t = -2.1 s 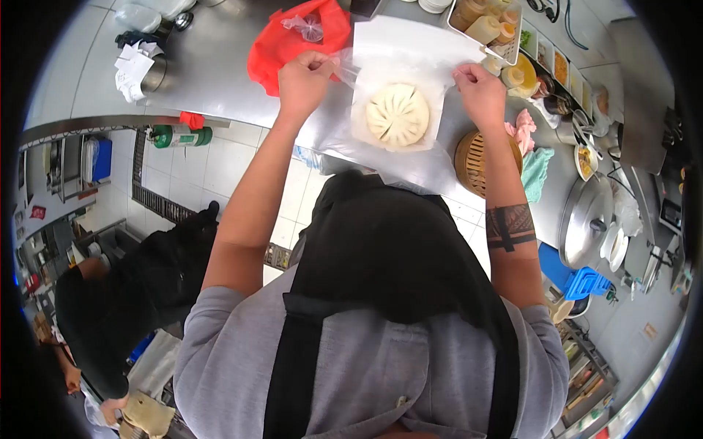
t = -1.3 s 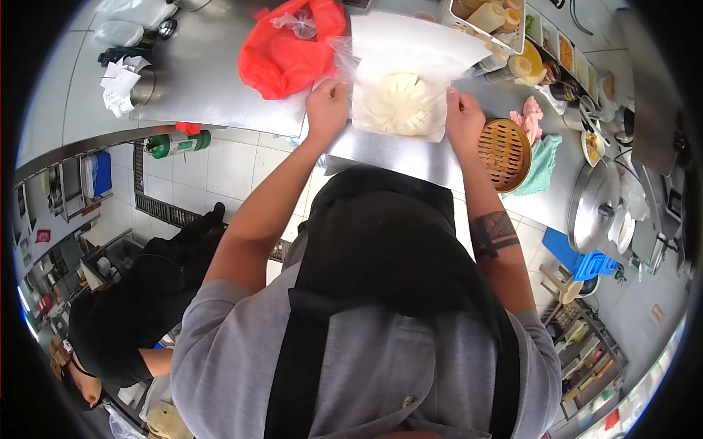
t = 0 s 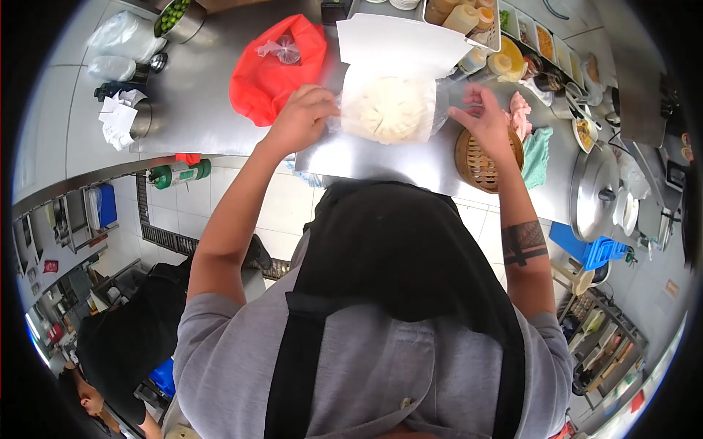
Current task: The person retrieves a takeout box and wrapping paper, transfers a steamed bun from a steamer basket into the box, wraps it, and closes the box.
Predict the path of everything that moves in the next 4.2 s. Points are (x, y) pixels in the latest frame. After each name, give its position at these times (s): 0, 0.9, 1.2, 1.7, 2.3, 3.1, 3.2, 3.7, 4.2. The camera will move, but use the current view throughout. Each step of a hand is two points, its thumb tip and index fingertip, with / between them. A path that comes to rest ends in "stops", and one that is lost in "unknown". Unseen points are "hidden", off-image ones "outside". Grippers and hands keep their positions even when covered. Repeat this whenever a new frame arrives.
large white steamed bun: (390, 109) (390, 109) (390, 109) (390, 109) (394, 106) (384, 109) (383, 113) (379, 120) (379, 122)
translucent plastic wrapping sheet: (392, 109) (388, 105) (390, 109) (388, 110) (393, 110) (379, 119) (378, 121) (375, 128) (375, 130)
left hand: (323, 114)/(334, 111) (323, 116)/(335, 116) (345, 138)/(348, 129) (366, 113)/(362, 100) (385, 101)/(378, 77) (395, 106)/(391, 87) (395, 111)/(395, 96) (384, 121)/(393, 104) (375, 122)/(390, 104)
right hand: (454, 106)/(457, 98) (446, 100)/(444, 96) (450, 142)/(443, 140) (412, 94)/(413, 84) (409, 96)/(416, 94) (410, 106)/(419, 90) (410, 109)/(419, 91) (393, 116)/(410, 101) (398, 104)/(395, 104)

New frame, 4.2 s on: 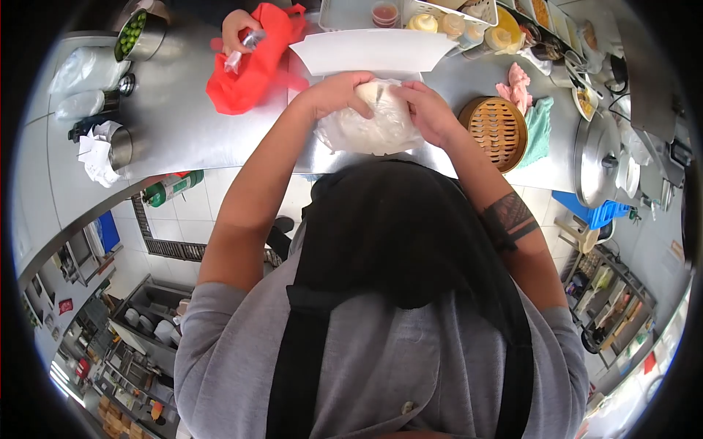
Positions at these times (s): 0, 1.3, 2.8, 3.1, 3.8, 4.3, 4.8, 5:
large white steamed bun: (373, 115) (373, 119) (391, 123) stops
translucent plastic wrapping sheet: (370, 123) (369, 127) (372, 128) (373, 124) (385, 125) (390, 127) stops
left hand: (370, 116)/(384, 93) (370, 121)/(381, 94) (364, 141)/(332, 121) (364, 139)/(333, 120) (373, 127)/(352, 108) (381, 125)/(374, 112) (370, 126)/(347, 117) (373, 124)/(353, 111)
right hand: (392, 94)/(389, 93) (391, 98)/(397, 94) (361, 108)/(352, 102) (368, 113)/(356, 108) (384, 110)/(369, 112) (373, 107)/(353, 103) (424, 133)/(422, 131) (426, 134)/(426, 134)

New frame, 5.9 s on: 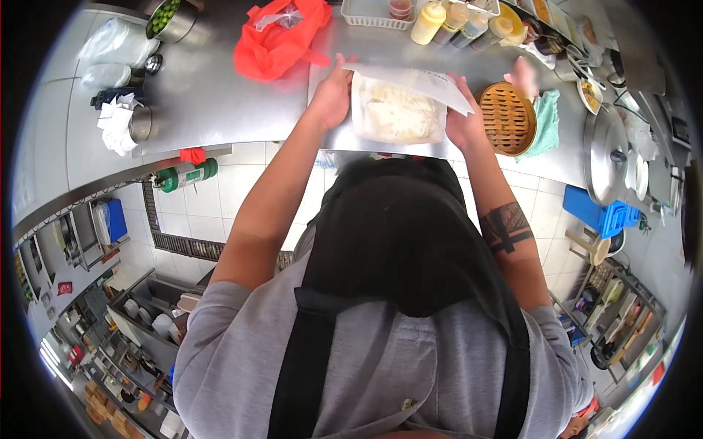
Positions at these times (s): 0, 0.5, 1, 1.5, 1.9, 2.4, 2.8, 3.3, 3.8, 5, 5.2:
white cardboard takeout box: (401, 101) (404, 77) (403, 68) (396, 55) (397, 60) (392, 66) (391, 64) (392, 67) (395, 70) (397, 83) (396, 82)
left hand: (348, 59)/(360, 62) (369, 52)/(363, 55) (362, 37)/(356, 46) (357, 8)/(356, 5) (360, 11)/(348, 11) (374, 26)/(355, 21) (354, 12)/(345, 16) (353, 29)/(350, 33) (358, 55)/(355, 42) (396, 29)/(395, 20) (394, 26)/(393, 19)
right hand: (459, 82)/(450, 73) (445, 64)/(444, 64) (447, 53)/(447, 56) (441, 33)/(450, 34) (440, 36)/(441, 33) (418, 32)/(435, 26) (435, 33)/(441, 23) (441, 39)/(439, 41) (434, 58)/(436, 53) (456, 52)/(446, 32) (444, 51)/(432, 34)

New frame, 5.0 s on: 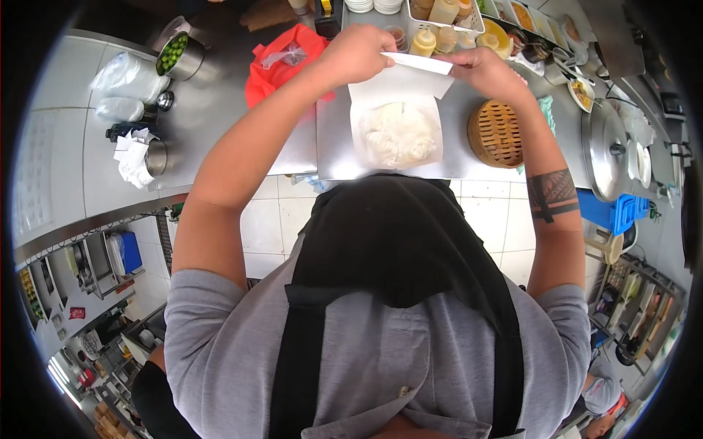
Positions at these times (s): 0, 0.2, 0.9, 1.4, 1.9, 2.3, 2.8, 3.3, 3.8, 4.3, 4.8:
white cardboard takeout box: (397, 112) (396, 111) (395, 121) (398, 134) (396, 130) (396, 138) (399, 138) (395, 131) stops
large white steamed bun: (398, 134) (398, 134) (398, 134) (398, 134) (400, 144) (399, 157) (397, 178) (395, 175) (394, 208) stops
translucent plastic wrapping sheet: (398, 136) (398, 136) (398, 136) (398, 136) (401, 146) (400, 159) (398, 178) (396, 174) (394, 203) stops
left hand: (391, 61)/(389, 52) (388, 58)/(387, 51) (341, 66)/(356, 81) (350, 137)/(363, 109) (348, 95)/(352, 83) (351, 112)/(352, 100) (357, 131)/(353, 111) (355, 98)/(351, 106) (356, 121)/(351, 116) (345, 117)/(346, 108) (359, 104)/(365, 120)
right hand: (447, 75)/(436, 58) (436, 77)/(423, 62) (444, 72)/(436, 78) (443, 115)/(435, 109) (445, 94)/(451, 95) (444, 108)/(440, 98) (439, 124)/(432, 104) (435, 89)/(434, 96) (435, 115)/(433, 102) (443, 105)/(437, 97) (436, 89)/(428, 94)

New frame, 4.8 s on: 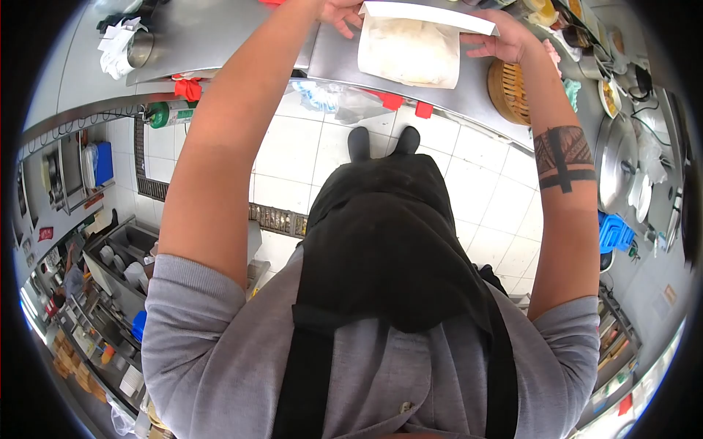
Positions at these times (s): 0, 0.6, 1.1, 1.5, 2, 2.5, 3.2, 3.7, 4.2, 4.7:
white cardboard takeout box: (411, 44) (413, 46) (413, 51) (411, 54) (412, 56) (412, 56) (410, 62) stops
left hand: (378, 5)/(379, 23) (378, 14)/(376, 26) (372, 14)/(355, 18) (368, 25)/(355, 26) (382, 63)/(361, 37) (384, 80)/(369, 39) (379, 84)/(362, 39) (377, 88)/(370, 46) (375, 84)/(370, 46) (371, 80)/(369, 42)
right hand: (469, 13)/(458, 18) (463, 24)/(459, 31) (458, 33)/(455, 38) (459, 36)/(458, 41) (454, 65)/(457, 71) (453, 60)/(453, 63) (456, 75)/(456, 77) (450, 88)/(459, 77) stops

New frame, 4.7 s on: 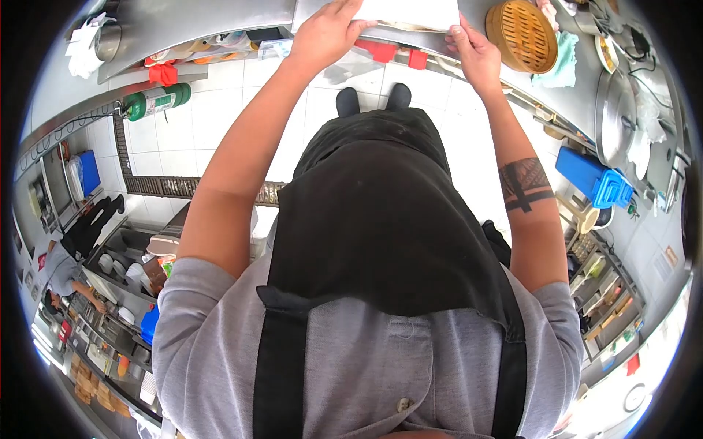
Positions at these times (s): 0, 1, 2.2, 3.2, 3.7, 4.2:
white cardboard takeout box: (405, 11) (407, 10) (421, 26) stops

